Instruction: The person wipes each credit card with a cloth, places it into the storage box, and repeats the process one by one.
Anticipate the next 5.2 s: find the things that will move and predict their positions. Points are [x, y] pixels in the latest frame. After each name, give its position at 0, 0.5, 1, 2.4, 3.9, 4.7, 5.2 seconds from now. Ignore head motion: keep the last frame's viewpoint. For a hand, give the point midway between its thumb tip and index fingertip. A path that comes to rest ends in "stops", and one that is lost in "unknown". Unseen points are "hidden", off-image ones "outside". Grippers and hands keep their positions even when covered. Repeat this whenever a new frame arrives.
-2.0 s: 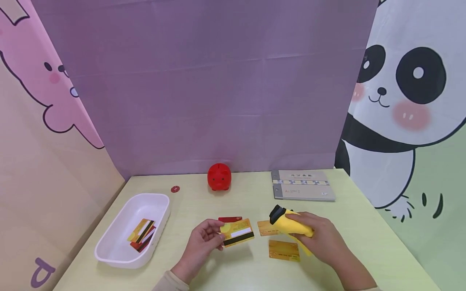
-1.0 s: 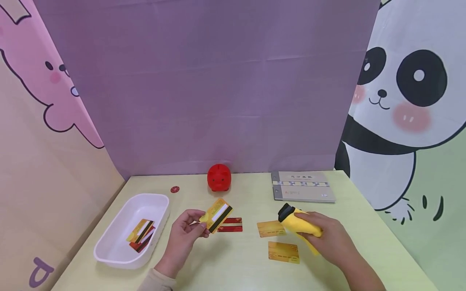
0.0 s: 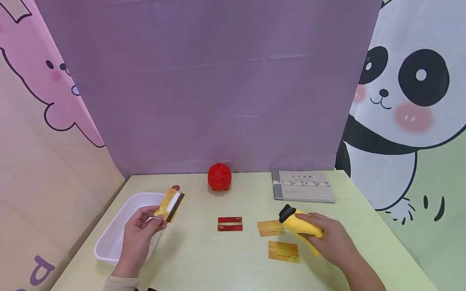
yellow card with black stripe: [170, 205] [148, 207] [139, 215] [142, 227] hidden [139, 238] [139, 238]
yellow cloth with black trim: [300, 225] [300, 225] [299, 225] [299, 225] [306, 223] [309, 222] [310, 222]
left hand: [173, 210] [154, 210] [146, 212] [152, 220] [183, 208] [219, 210] [229, 211]
right hand: [304, 223] [303, 223] [303, 223] [303, 223] [310, 221] [314, 218] [315, 219]

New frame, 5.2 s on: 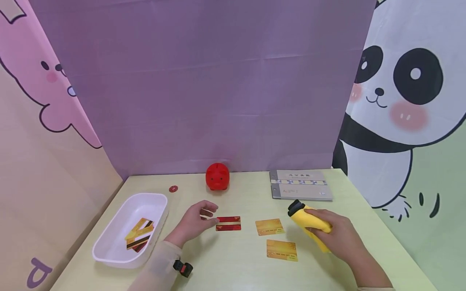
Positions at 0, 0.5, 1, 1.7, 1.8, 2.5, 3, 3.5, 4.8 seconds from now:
red card with gold band: [229, 224] [229, 224] [227, 224] [225, 227] [225, 227] [225, 227] [225, 226] [222, 223] [234, 238]
yellow cloth with black trim: [308, 220] [307, 221] [307, 222] [307, 222] [307, 222] [306, 222] [306, 223] [306, 223] [295, 224]
left hand: [228, 211] [232, 214] [232, 220] [231, 223] [231, 223] [230, 224] [230, 222] [228, 215] [234, 228]
right hand: [313, 217] [312, 218] [312, 218] [311, 218] [311, 218] [311, 219] [311, 219] [310, 219] [299, 221]

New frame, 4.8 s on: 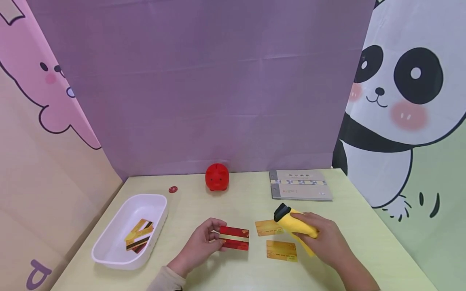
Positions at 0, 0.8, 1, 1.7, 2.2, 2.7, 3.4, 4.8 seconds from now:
yellow cloth with black trim: [295, 224] [289, 223] [284, 222] [262, 226] [253, 233] [250, 238] [255, 233] [272, 226]
right hand: [300, 221] [293, 220] [288, 219] [267, 226] [261, 233] [260, 239] [266, 234] [280, 226]

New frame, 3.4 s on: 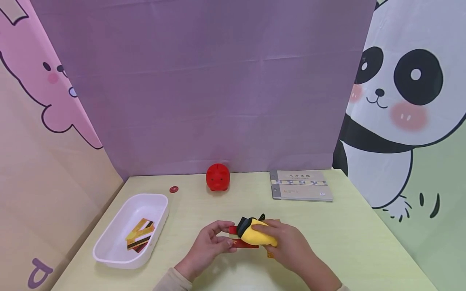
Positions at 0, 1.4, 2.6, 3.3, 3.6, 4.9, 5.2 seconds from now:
yellow cloth with black trim: [256, 233] [273, 226] [273, 227] [275, 224] [276, 222] [253, 235] [255, 237]
left hand: [243, 229] [236, 226] [234, 222] [236, 225] [236, 226] [242, 229] [241, 229]
right hand: [266, 234] [281, 226] [280, 226] [283, 223] [282, 220] [264, 235] [266, 239]

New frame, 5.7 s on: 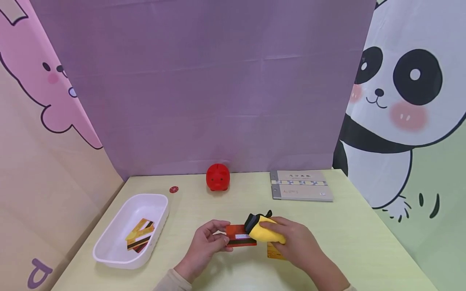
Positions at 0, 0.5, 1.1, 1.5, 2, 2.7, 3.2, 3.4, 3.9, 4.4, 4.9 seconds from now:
red card with gold band: [240, 235] [235, 239] [238, 234] [238, 232] [235, 231] [234, 230] [229, 223] [225, 220] [206, 210] [177, 205] [148, 205]
yellow cloth with black trim: [264, 230] [255, 235] [264, 231] [275, 227] [298, 220] [306, 220] stops
left hand: [239, 228] [244, 231] [238, 226] [235, 225] [233, 224] [231, 223] [228, 219] [224, 217] [205, 208] [179, 206] [152, 207]
right hand: [273, 231] [266, 237] [274, 233] [284, 227] [302, 219] [311, 217] stops

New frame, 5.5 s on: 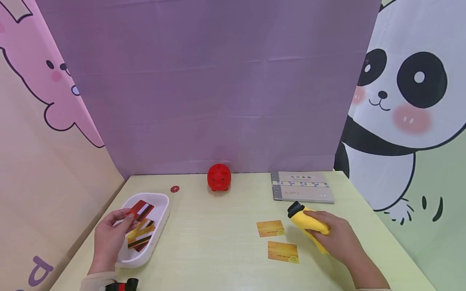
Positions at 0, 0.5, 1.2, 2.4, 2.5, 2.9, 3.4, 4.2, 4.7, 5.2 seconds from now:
red card with gold band: [139, 214] [143, 222] [143, 230] stops
yellow cloth with black trim: [307, 221] [307, 222] [307, 222] [319, 221] [320, 221] stops
left hand: [146, 209] [152, 215] [150, 215] [177, 203] [183, 203] [206, 205] [232, 207] [263, 219] [269, 225] [270, 226]
right hand: [313, 218] [313, 219] [313, 218] [322, 217] stops

